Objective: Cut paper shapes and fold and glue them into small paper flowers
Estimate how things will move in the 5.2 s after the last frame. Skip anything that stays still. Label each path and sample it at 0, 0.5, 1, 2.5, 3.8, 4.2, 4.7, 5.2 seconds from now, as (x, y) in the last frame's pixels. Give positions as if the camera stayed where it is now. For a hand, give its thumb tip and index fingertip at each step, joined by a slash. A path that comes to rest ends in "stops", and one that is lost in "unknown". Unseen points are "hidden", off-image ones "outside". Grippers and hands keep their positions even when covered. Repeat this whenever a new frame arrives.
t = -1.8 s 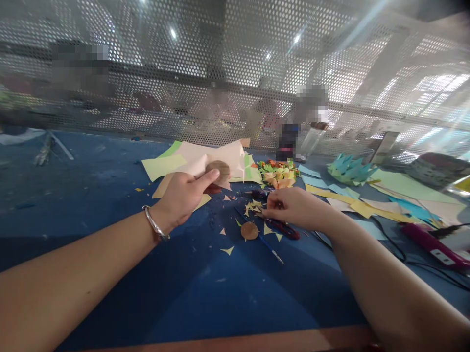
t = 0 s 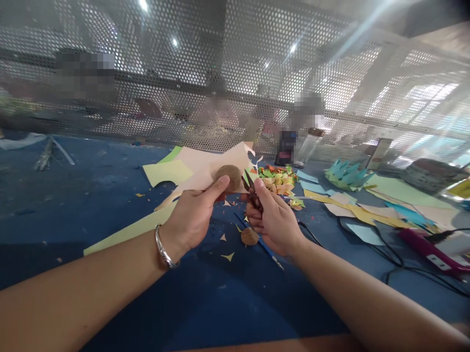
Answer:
large wooden disc: (228, 178) (236, 185) (237, 185) hidden (226, 187) (228, 189) (226, 183) (231, 190)
left hand: (234, 177)/(236, 176) (240, 184)/(243, 173) (242, 184)/(248, 174) unknown
right hand: (257, 177)/(249, 203) (258, 177)/(257, 200) (258, 178)/(258, 202) (253, 185)/(257, 210) stops

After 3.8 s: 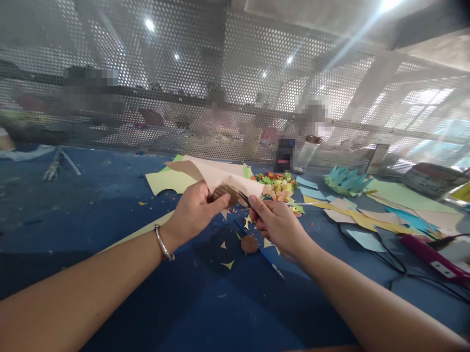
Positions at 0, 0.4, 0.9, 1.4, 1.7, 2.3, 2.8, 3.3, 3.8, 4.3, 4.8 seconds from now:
large wooden disc: (225, 196) (228, 197) (226, 192) (230, 198) (229, 197) (235, 202) (232, 199) (231, 200) (233, 202) stops
pale pink paper sheet: (224, 179) (224, 176) (224, 175) (225, 178) (225, 179) (229, 182) (231, 178) (231, 177) (233, 176) (235, 177) (236, 179)
left hand: (235, 196)/(239, 197) (235, 196)/(237, 198) (234, 192)/(241, 190) (238, 197)/(239, 201) (235, 198)/(234, 205) (244, 202)/(246, 209) (239, 198)/(241, 192) (238, 201)/(239, 199) (239, 204)/(242, 201) (241, 206)/(243, 207) (240, 209)/(239, 212)

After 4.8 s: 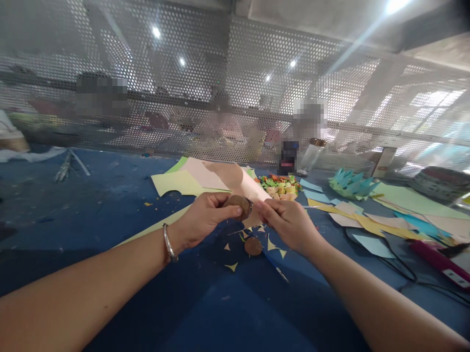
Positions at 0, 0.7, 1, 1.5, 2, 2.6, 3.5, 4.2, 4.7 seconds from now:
pale pink paper sheet: (241, 181) (243, 182) (244, 181) (245, 181) (245, 178) (245, 180) (245, 183) (245, 180) (253, 182)
left hand: (245, 211)/(244, 214) (245, 214)/(244, 219) (246, 214)/(246, 215) (245, 214)/(245, 214) (246, 213)/(246, 203) (246, 212)/(247, 206) (246, 217)/(248, 216) (246, 220)/(250, 220) (241, 211)/(244, 211)

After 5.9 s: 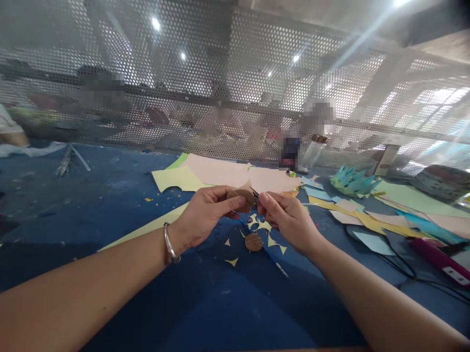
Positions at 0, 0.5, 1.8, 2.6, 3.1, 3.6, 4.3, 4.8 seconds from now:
large wooden disc: (240, 200) (242, 202) (240, 204) (240, 206) (240, 207) (240, 207) (241, 211) (242, 212)
dark red-handled scissors: (259, 198) (258, 200) (259, 199) (257, 202) (257, 200) (257, 203) (256, 210) (256, 209)
left hand: (248, 200)/(252, 196) (249, 203)/(254, 199) (249, 206)/(248, 211) (249, 210)/(237, 219) (249, 210)/(234, 219) (249, 211)/(240, 219) (251, 215)/(237, 224) (251, 215)/(236, 224)
right hand: (261, 195)/(262, 216) (258, 198)/(264, 218) (257, 202)/(270, 220) (256, 204)/(274, 221) (256, 205)/(271, 222) (255, 205)/(271, 222) (254, 207)/(267, 223) (255, 205)/(271, 223)

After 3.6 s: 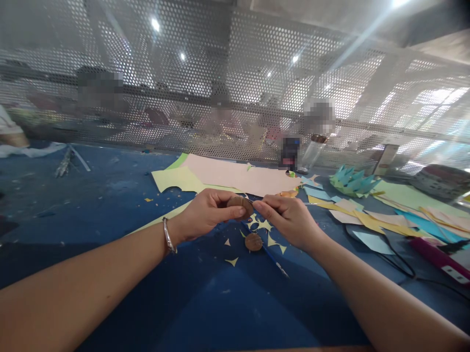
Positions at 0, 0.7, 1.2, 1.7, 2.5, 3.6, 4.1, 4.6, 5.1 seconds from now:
large wooden disc: (239, 206) (241, 211) (242, 211) (230, 218) (223, 255) stops
dark red-handled scissors: (256, 202) (256, 209) (255, 208) (260, 203) (259, 208) (258, 223) (259, 224) (259, 224) (274, 237)
pale yellow notched paper sheet: (177, 178) (177, 178) (177, 178) (177, 178) (177, 178) (181, 180) (183, 171) (185, 161) (235, 171)
left hand: (249, 211)/(239, 219) (250, 215)/(237, 224) (251, 215)/(236, 224) (239, 225)/(242, 216) (224, 213)/(217, 213) (173, 182)/(152, 181) unknown
right hand: (255, 204)/(271, 222) (254, 207)/(266, 223) (254, 204)/(271, 222) (257, 199)/(275, 215) (254, 206)/(274, 222) (255, 226)/(272, 234) (254, 225)/(271, 234) (254, 225)/(272, 233) (257, 204)/(262, 217)

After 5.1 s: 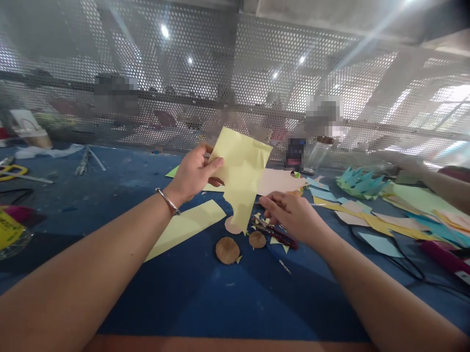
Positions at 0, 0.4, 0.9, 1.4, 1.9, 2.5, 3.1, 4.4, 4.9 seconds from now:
small wooden disc: (257, 240) (257, 240) (258, 237) (257, 216) (257, 214) (260, 208) (258, 207) (242, 180) (244, 181)
dark red-handled scissors: (278, 234) (278, 234) (278, 234) (278, 234) (278, 234) (278, 234) (278, 234) (275, 217) (270, 197)
pale yellow notched paper sheet: (240, 169) (258, 163) (235, 161) (241, 168) (243, 170) (239, 166) (238, 164) (227, 175) (228, 175)
right hand: (261, 201)/(266, 214) (264, 192)/(269, 205) (255, 245)/(257, 235) (262, 208)/(267, 219) (262, 206)/(271, 216) (264, 201)/(267, 209) (267, 194)/(271, 204) (273, 223)/(278, 228) (267, 201)/(273, 204)

